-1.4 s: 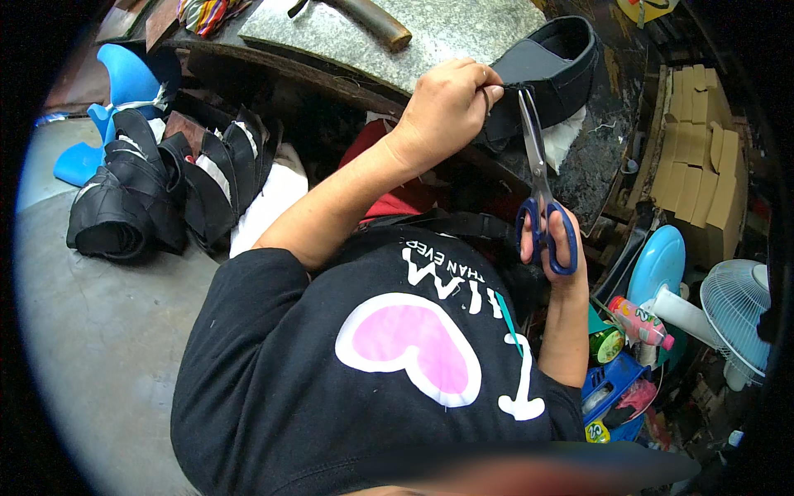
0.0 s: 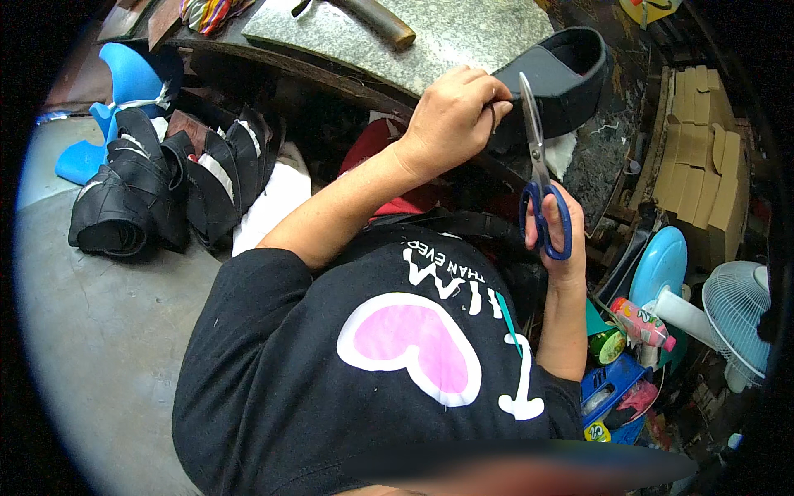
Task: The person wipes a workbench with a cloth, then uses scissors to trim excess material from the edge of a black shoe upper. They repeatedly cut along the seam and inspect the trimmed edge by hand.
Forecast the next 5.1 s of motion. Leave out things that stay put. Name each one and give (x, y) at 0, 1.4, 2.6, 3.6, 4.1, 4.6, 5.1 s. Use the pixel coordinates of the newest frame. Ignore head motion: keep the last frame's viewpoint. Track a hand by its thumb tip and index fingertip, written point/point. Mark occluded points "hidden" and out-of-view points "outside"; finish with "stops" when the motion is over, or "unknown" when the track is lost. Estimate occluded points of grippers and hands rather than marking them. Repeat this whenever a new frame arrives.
blue-handled scissors: (541, 174) (636, 105) (610, 36) (544, 134) (537, 165) (529, 155) (532, 164)
black shoe upper: (548, 87) (550, 111) (520, 63) (505, 43) (527, 92) stops
left hand: (504, 109)/(503, 99) (532, 109)/(533, 99) (474, 75)/(478, 62) (465, 58)/(473, 57) (473, 93)/(484, 86) stops
right hand: (556, 194)/(531, 206) (589, 118)/(606, 117) (552, 55)/(576, 48) (579, 164)/(534, 180) (581, 190)/(520, 213) (571, 177)/(518, 203) (575, 184)/(519, 214)

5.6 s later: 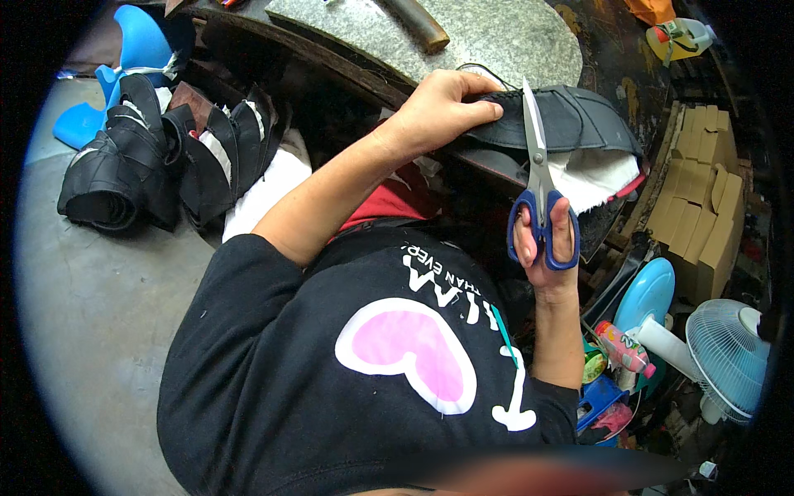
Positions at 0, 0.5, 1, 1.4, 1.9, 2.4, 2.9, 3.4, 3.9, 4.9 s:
blue-handled scissors: (540, 174) (543, 186) (535, 179) (550, 194) (534, 182) (625, 207) (627, 181) (633, 148) (695, 219) (575, 199)
black shoe upper: (551, 120) (551, 116) (548, 118) (557, 117) (554, 117) (567, 124) (590, 101) (554, 139) (584, 136) (584, 120)
left hand: (500, 113)/(505, 102) (501, 109)/(508, 103) (499, 112)/(505, 102) (505, 114)/(508, 107) (505, 114)/(511, 105) (520, 116)/(532, 97) (538, 145)/(552, 119) (531, 66)/(564, 44) (553, 114)/(558, 100) (566, 85)/(549, 72)
right hand: (572, 201)/(524, 219) (585, 210)/(526, 234) (573, 204)/(521, 226) (592, 224)/(526, 239) (574, 205)/(517, 228) (647, 266)/(585, 233) (605, 198)/(589, 188) (581, 173)/(598, 151) (650, 207)/(670, 210) (603, 239)/(540, 237)

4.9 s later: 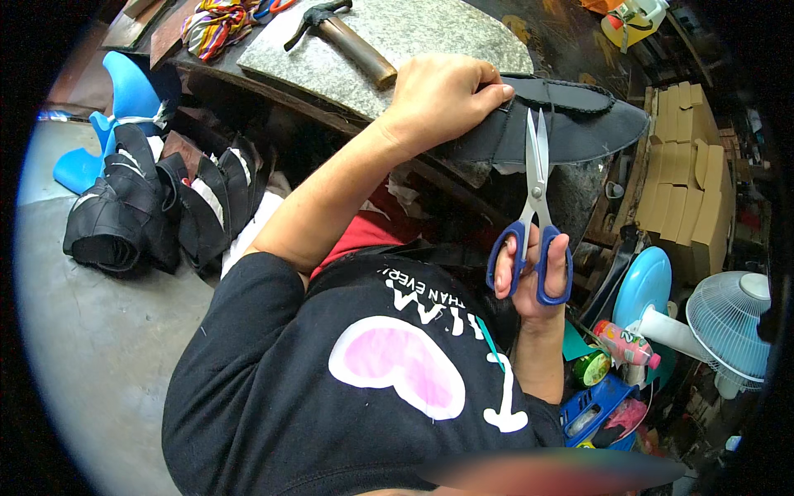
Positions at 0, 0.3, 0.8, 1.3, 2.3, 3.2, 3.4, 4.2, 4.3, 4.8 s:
blue-handled scissors: (536, 203) (536, 191) (547, 180) (550, 176) (547, 182) (546, 186) (554, 191) (548, 186) (546, 177) (562, 204)
black shoe upper: (533, 124) (536, 121) (533, 108) (533, 114) (533, 119) (530, 124) (530, 126) (530, 130) (530, 147) (532, 139)
left hand: (509, 94)/(494, 86) (513, 89)/(501, 78) (520, 76)/(509, 79) (520, 80)/(513, 83) (530, 87)/(512, 92) (527, 93)/(511, 98) (530, 97)/(512, 100) (528, 114)/(513, 113) (530, 123)/(516, 120) (532, 111)/(515, 113)
right hand: (570, 236)/(508, 245) (565, 226)/(512, 232) (581, 212)/(522, 221) (587, 205)/(527, 220) (575, 208)/(525, 221) (567, 213)/(525, 226) (588, 214)/(533, 232) (572, 203)/(533, 221) (569, 201)/(530, 217) (592, 230)/(543, 244)

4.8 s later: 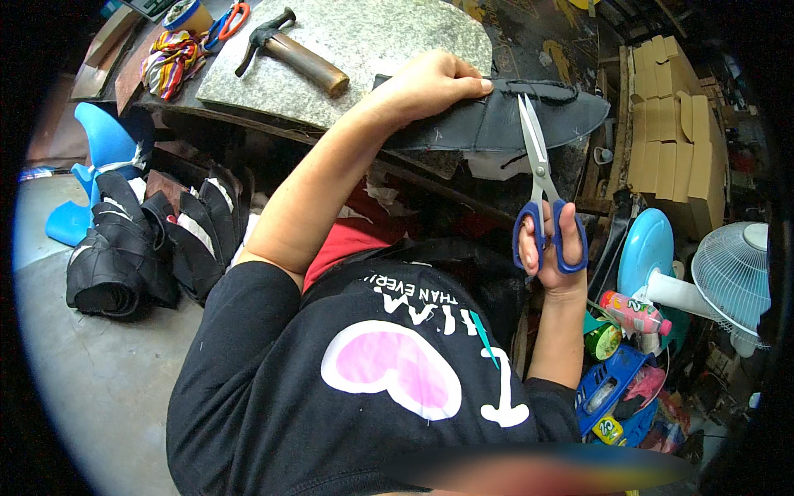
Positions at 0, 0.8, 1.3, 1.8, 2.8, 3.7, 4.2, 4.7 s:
blue-handled scissors: (542, 181) (530, 167) (547, 181) (531, 173) (544, 175) (533, 172) (548, 184) (551, 182)
right hand: (577, 204)/(528, 226) (553, 190)/(511, 206) (583, 203)/(531, 227) (557, 197)/(513, 215) (569, 198)/(525, 215) (561, 198)/(512, 211) (576, 215)/(525, 222) (583, 206)/(535, 226)

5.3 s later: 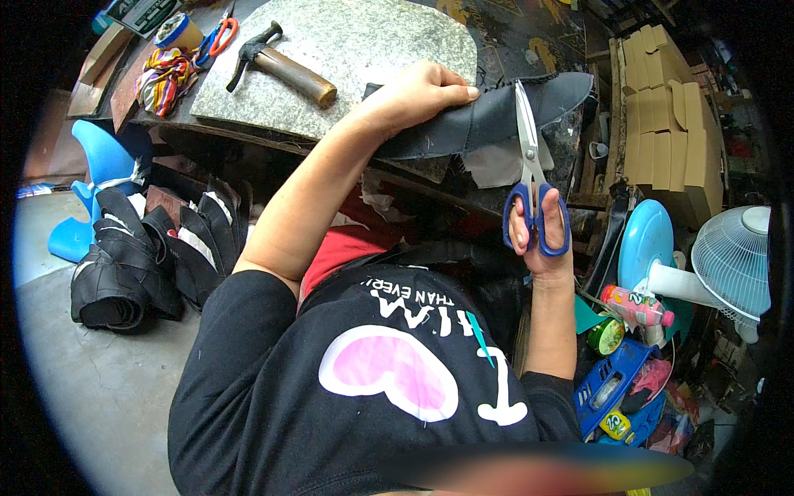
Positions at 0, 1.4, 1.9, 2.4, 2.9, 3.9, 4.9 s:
blue-handled scissors: (531, 167) (550, 170) (548, 175) (533, 189) (523, 186) (516, 182) (511, 178)
black shoe upper: (484, 122) (484, 122) (500, 115) (470, 126) (467, 140) (468, 146) (459, 137)
left hand: (477, 101)/(470, 104) (477, 102)/(466, 103) (510, 89)/(499, 71) (459, 96)/(459, 93) (470, 115)/(470, 113) (467, 115)/(474, 116) (460, 111)/(473, 113)
right hand: (559, 188)/(518, 206) (573, 194)/(538, 209) (572, 205)/(529, 216) (579, 209)/(519, 241) (559, 206)/(509, 232) (547, 202)/(502, 228) (546, 191)/(500, 220)

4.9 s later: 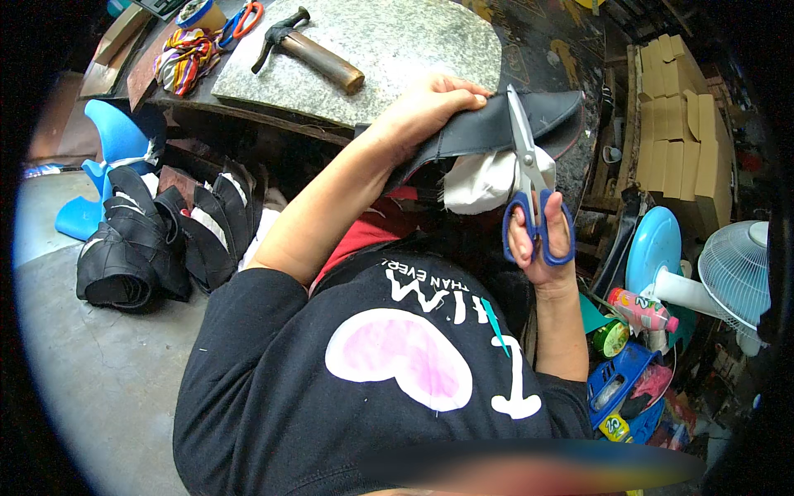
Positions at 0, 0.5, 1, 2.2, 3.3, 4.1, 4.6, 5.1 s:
blue-handled scissors: (530, 174) (548, 192) (540, 185) (548, 185) (551, 184) (601, 159) (566, 114) (550, 103)
black shoe upper: (481, 130) (487, 132) (485, 129) (484, 136) (486, 139) (441, 112) (442, 118) (459, 142)
left hand: (484, 105)/(496, 108) (482, 103)/(495, 105) (480, 102)/(493, 103) (481, 108)/(495, 106) (485, 113)/(501, 107) (500, 134)/(518, 102) (469, 191)/(490, 157) (487, 76)/(492, 65)
right hand: (563, 188)/(517, 213) (591, 210)/(534, 237) (578, 203)/(523, 228) (584, 201)/(533, 229) (584, 201)/(537, 228) (593, 175)/(571, 169) (523, 132)/(532, 127) (513, 114)/(529, 110)

